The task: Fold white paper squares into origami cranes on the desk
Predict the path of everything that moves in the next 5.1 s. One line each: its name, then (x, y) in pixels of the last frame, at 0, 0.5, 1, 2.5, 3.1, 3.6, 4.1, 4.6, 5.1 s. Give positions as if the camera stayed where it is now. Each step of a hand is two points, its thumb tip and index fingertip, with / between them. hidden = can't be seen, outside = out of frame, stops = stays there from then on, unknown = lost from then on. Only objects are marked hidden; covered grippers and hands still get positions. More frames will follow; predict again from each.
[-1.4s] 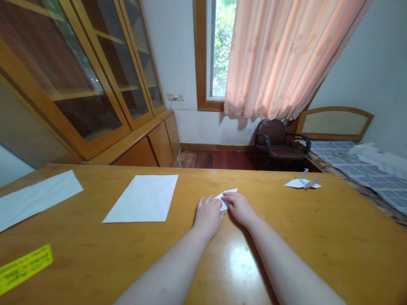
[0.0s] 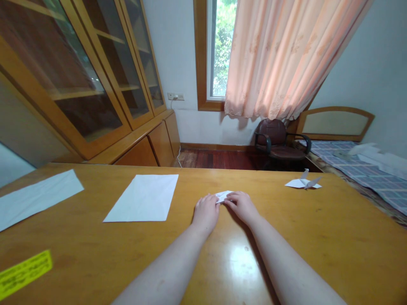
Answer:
left hand: (218, 204)/(219, 201) (215, 204)/(220, 202) (222, 209)/(225, 208) (224, 209)/(225, 207) (226, 216)/(226, 204) (226, 216)/(226, 204) (227, 218)/(227, 205) (228, 220)/(225, 206) (229, 221)/(227, 207)
right hand: (224, 201)/(224, 201) (227, 201)/(229, 203) (230, 199)/(232, 201) (230, 201)/(233, 204) (232, 202)/(232, 200) stops

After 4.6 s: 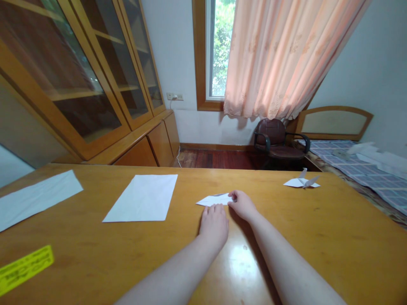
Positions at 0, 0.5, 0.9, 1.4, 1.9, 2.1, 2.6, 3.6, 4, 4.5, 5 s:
partly folded white origami paper: (218, 200) (218, 200) (219, 200) (219, 194) (218, 195) (218, 196) (222, 206) (221, 208) (222, 205) (221, 203) (223, 201)
left hand: (227, 219)/(224, 205) (227, 220)/(225, 207) (224, 217)/(219, 209) (223, 210)/(220, 196) (221, 207)/(216, 196) (220, 206)/(217, 198) (218, 208)/(216, 197) (219, 204)/(218, 197) (220, 201)/(221, 199) (220, 202)/(219, 202) (221, 201)/(221, 200)
right hand: (230, 203)/(230, 197) (228, 203)/(230, 197) (229, 203)/(230, 197) (227, 200)/(225, 190) (222, 202)/(222, 197) (224, 200)/(223, 201) (225, 202)/(227, 200) (224, 202)/(228, 206) stops

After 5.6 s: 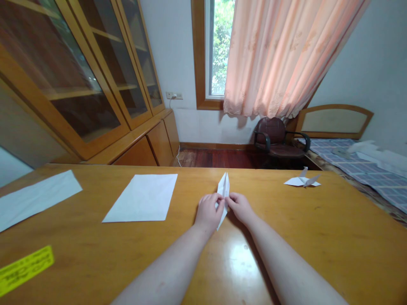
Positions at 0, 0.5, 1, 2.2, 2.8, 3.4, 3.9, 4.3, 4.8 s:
partly folded white origami paper: (223, 201) (224, 199) (223, 199) (223, 200) (222, 203) (221, 209) (223, 211) (225, 213) (227, 217)
left hand: (223, 201)/(223, 202) (223, 203)/(226, 199) (221, 196)/(220, 192) (222, 196)/(219, 194) (222, 195)/(219, 192) (222, 197)/(222, 199) (223, 197)/(223, 200) (230, 204)/(229, 205) (230, 209)/(231, 211)
right hand: (225, 198)/(226, 206) (225, 196)/(226, 204) (225, 198)/(225, 201) (224, 198)/(224, 199) (222, 201)/(220, 202) (221, 202)/(218, 205) (224, 197)/(226, 199) stops

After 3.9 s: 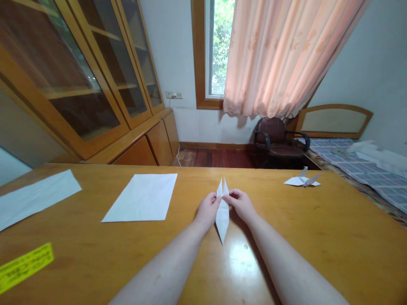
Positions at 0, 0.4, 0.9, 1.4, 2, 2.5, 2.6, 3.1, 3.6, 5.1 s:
partly folded white origami paper: (223, 210) (225, 213) (227, 217) (226, 218) (225, 213) (222, 208) (221, 206) (221, 205) (223, 202) (221, 199)
left hand: (223, 197)/(222, 200) (229, 204)/(229, 204) (230, 208)/(230, 211) (231, 210)/(231, 214) (227, 203)/(229, 204) (225, 199)/(225, 198) (222, 198)/(222, 197) (221, 194)/(223, 196) (221, 195)/(218, 190) (217, 193)/(217, 188)
right hand: (224, 197)/(225, 198) (223, 199)/(222, 199) (225, 196)/(223, 197) (232, 188)/(232, 196) (225, 194)/(228, 199) (226, 193)/(229, 202) (222, 198)/(226, 204) (223, 197)/(225, 204) (224, 194)/(225, 201) (226, 194)/(224, 192)

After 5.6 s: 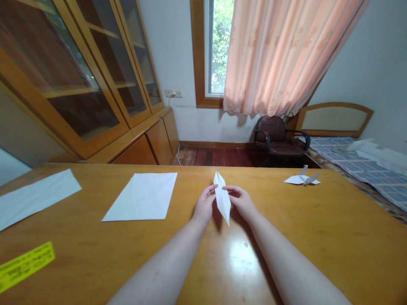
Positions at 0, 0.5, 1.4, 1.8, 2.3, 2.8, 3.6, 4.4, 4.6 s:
left hand: (218, 194)/(218, 186) (219, 199)/(220, 187) (223, 194)/(220, 194) (222, 195)/(215, 185) (222, 196)/(218, 183) (220, 194)/(216, 185) (222, 199)/(225, 194) (221, 195)/(222, 190) (220, 195)/(219, 189)
right hand: (225, 197)/(223, 190) (225, 195)/(222, 195) (225, 194)/(228, 195) (226, 193)/(227, 187) (227, 191)/(226, 184) (226, 192)/(225, 191) (225, 193)/(229, 195) (222, 199)/(216, 196) (223, 198)/(221, 196)

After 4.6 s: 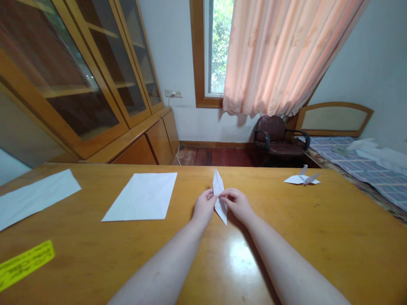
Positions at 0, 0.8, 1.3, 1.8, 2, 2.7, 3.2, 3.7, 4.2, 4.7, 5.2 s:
partly folded white origami paper: (219, 197) (221, 199) (221, 201) (222, 201) (223, 202) (227, 202) (228, 200) (221, 185) stops
left hand: (220, 195)/(219, 189) (220, 195)/(220, 192) (222, 196)/(222, 192) (221, 195)/(222, 191) (221, 195)/(217, 185) (225, 201)/(225, 195) (223, 202)/(224, 198) (221, 195)/(222, 196) (221, 195)/(215, 195) (222, 194)/(214, 191) (221, 194)/(217, 190)
right hand: (223, 198)/(220, 196) (222, 195)/(224, 199) (222, 197)/(227, 202) (223, 194)/(225, 199) (224, 194)/(225, 198) (227, 190)/(227, 190) (228, 191)/(226, 191) (224, 194)/(225, 197) (224, 194)/(229, 194) (223, 194)/(227, 192) (223, 194)/(224, 201)

